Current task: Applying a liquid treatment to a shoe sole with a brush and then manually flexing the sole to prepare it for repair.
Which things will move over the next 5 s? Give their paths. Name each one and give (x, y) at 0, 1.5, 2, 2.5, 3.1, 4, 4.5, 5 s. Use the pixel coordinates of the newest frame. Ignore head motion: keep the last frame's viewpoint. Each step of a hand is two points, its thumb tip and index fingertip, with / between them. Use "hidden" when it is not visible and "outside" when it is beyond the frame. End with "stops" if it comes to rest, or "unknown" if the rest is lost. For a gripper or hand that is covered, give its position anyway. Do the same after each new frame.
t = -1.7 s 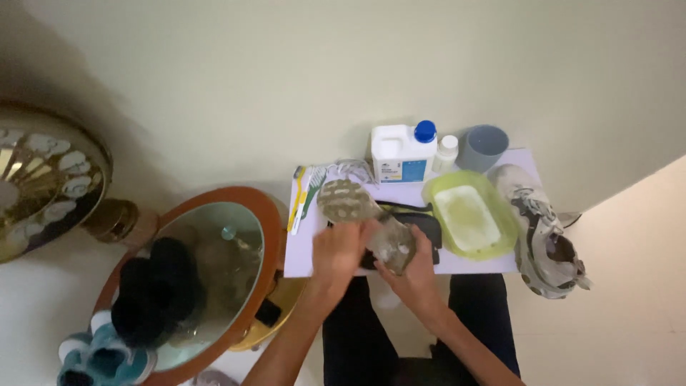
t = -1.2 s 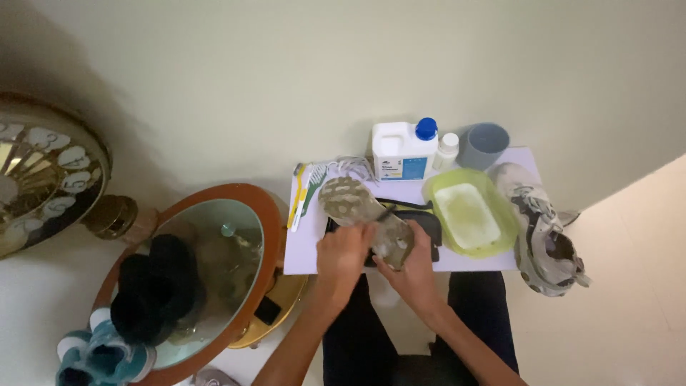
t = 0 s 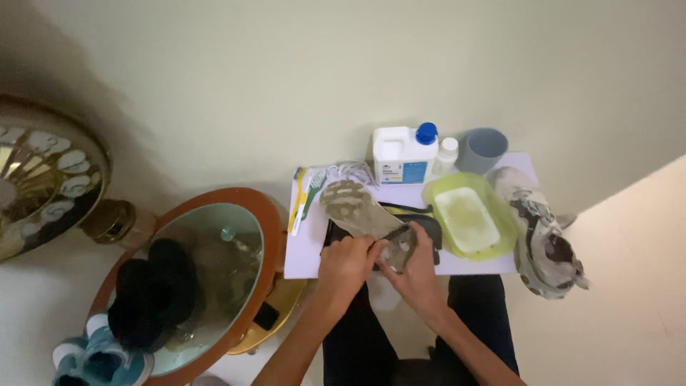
left hand: (383, 244)/(368, 260) (372, 229)/(363, 233) (385, 238)/(376, 236) (389, 239)/(382, 243) (380, 230)/(370, 234) (380, 234)/(373, 237) (379, 237)/(372, 238) (372, 234)/(367, 229)

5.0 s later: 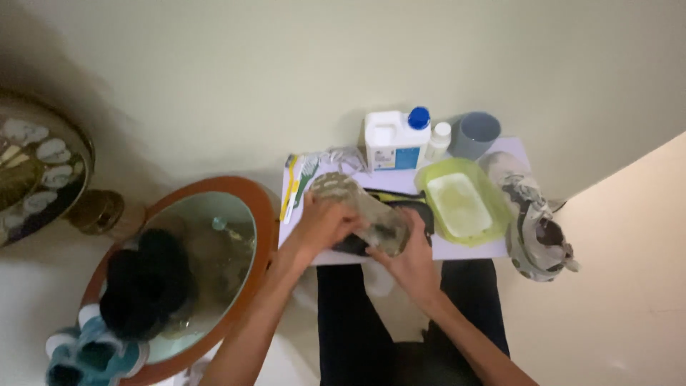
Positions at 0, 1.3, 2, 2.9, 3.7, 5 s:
black toothbrush: (373, 227) (366, 221) (375, 227) (365, 221) (454, 207) (437, 184)
left hand: (365, 224)/(359, 220) (359, 217)/(350, 225) (365, 226)/(358, 228) (362, 218)/(347, 237) (441, 208)/(444, 198) (422, 190)/(423, 186)
right hand: (365, 248)/(409, 205) (362, 245)/(405, 204) (364, 247)/(403, 202) (364, 245)/(403, 201) (390, 254)/(392, 238) (387, 253)/(406, 213)

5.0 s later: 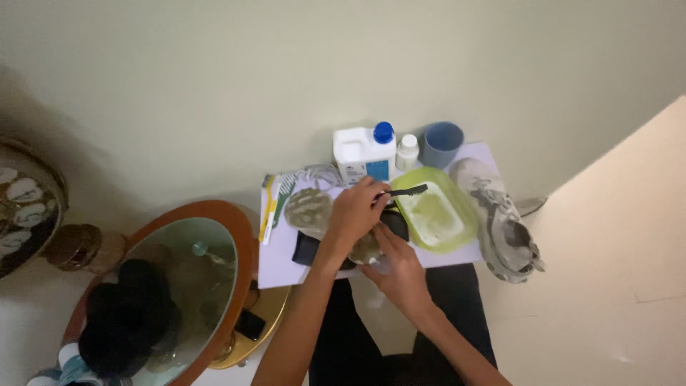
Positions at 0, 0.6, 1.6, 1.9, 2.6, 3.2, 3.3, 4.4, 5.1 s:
sneaker with olive and white sole: (324, 220) (327, 222) (327, 225) (324, 224) (328, 221) (330, 213) (332, 216) (354, 248) (360, 222)
black toothbrush: (401, 192) (312, 246) (299, 238) (296, 238) (417, 197) (396, 197) stops
dark gray and yellow cloth: (322, 244) (322, 244) (322, 244) (322, 244) (322, 244) (322, 244) (315, 248) (294, 236) (311, 205)
left hand: (389, 198)/(390, 194) (318, 246)/(313, 253) (301, 239)/(303, 251) (306, 240)/(319, 244) (407, 197)/(406, 195) (293, 238)/(266, 228) (309, 246)/(279, 235) (320, 189)/(311, 183) (306, 169)/(310, 170)
right hand: (358, 264)/(374, 223) (344, 263)/(357, 211) (340, 265)/(356, 205) (336, 272)/(351, 205) (353, 261)/(368, 220) (350, 257)/(371, 205) (352, 260)/(375, 209) (355, 282)/(371, 250) (347, 219)/(345, 180)

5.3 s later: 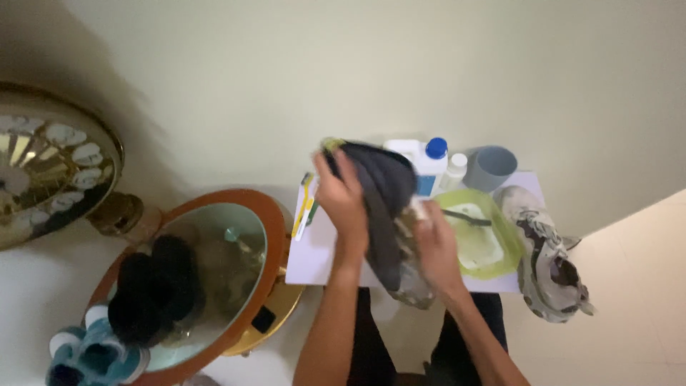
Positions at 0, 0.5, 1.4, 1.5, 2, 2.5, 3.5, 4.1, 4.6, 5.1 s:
sneaker with olive and white sole: (409, 247) (410, 261) (419, 224) (413, 248) (409, 264) (406, 268) (399, 289) (400, 269) (417, 284) (411, 290)
dark gray and yellow cloth: (379, 202) (396, 217) (433, 256) (394, 233) (370, 219) (395, 224) (412, 272) (412, 307) (321, 252) (391, 250)
left hand: (340, 155)/(325, 153) (409, 189)/(397, 164) (412, 275)/(423, 236) (379, 247)/(389, 211) (365, 172)/(358, 138) (381, 226)/(395, 195) (387, 262)/(425, 259) (398, 306)/(433, 295) (317, 264)/(337, 238) (385, 272)/(401, 231)
right hand: (418, 222)/(412, 199) (424, 209)/(405, 215) (455, 201)/(438, 200) (451, 205)/(431, 195) (422, 241)/(407, 231) (437, 226)/(427, 216) (421, 202)/(397, 215) (414, 206)/(396, 212) (433, 200)/(408, 213) (414, 192)/(411, 204)

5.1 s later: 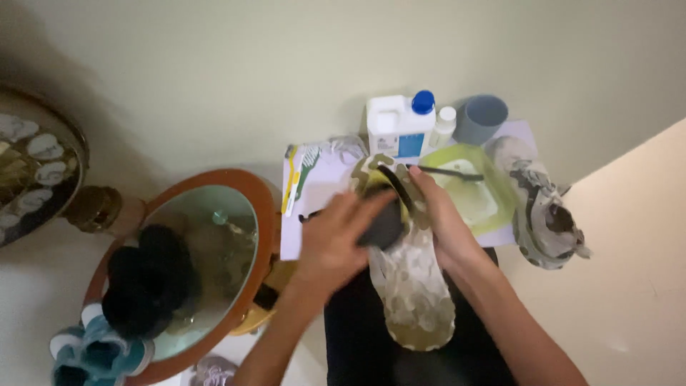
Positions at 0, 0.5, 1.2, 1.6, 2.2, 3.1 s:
sneaker with olive and white sole: (405, 255) (420, 221) (485, 204) (486, 203) (447, 194) (438, 179)
dark gray and yellow cloth: (381, 217) (327, 237) (366, 191) (355, 190) (347, 209) (347, 207)
left hand: (377, 240)/(389, 196) (328, 215)/(336, 192) (370, 185)/(358, 153) (322, 182)/(326, 172) (371, 231)/(381, 194) (363, 201)/(363, 171)
right hand: (399, 152)/(398, 167) (457, 147)/(440, 153) (552, 162)/(533, 159) (558, 164)/(531, 158) (495, 170)/(487, 169) (481, 170)/(492, 144)

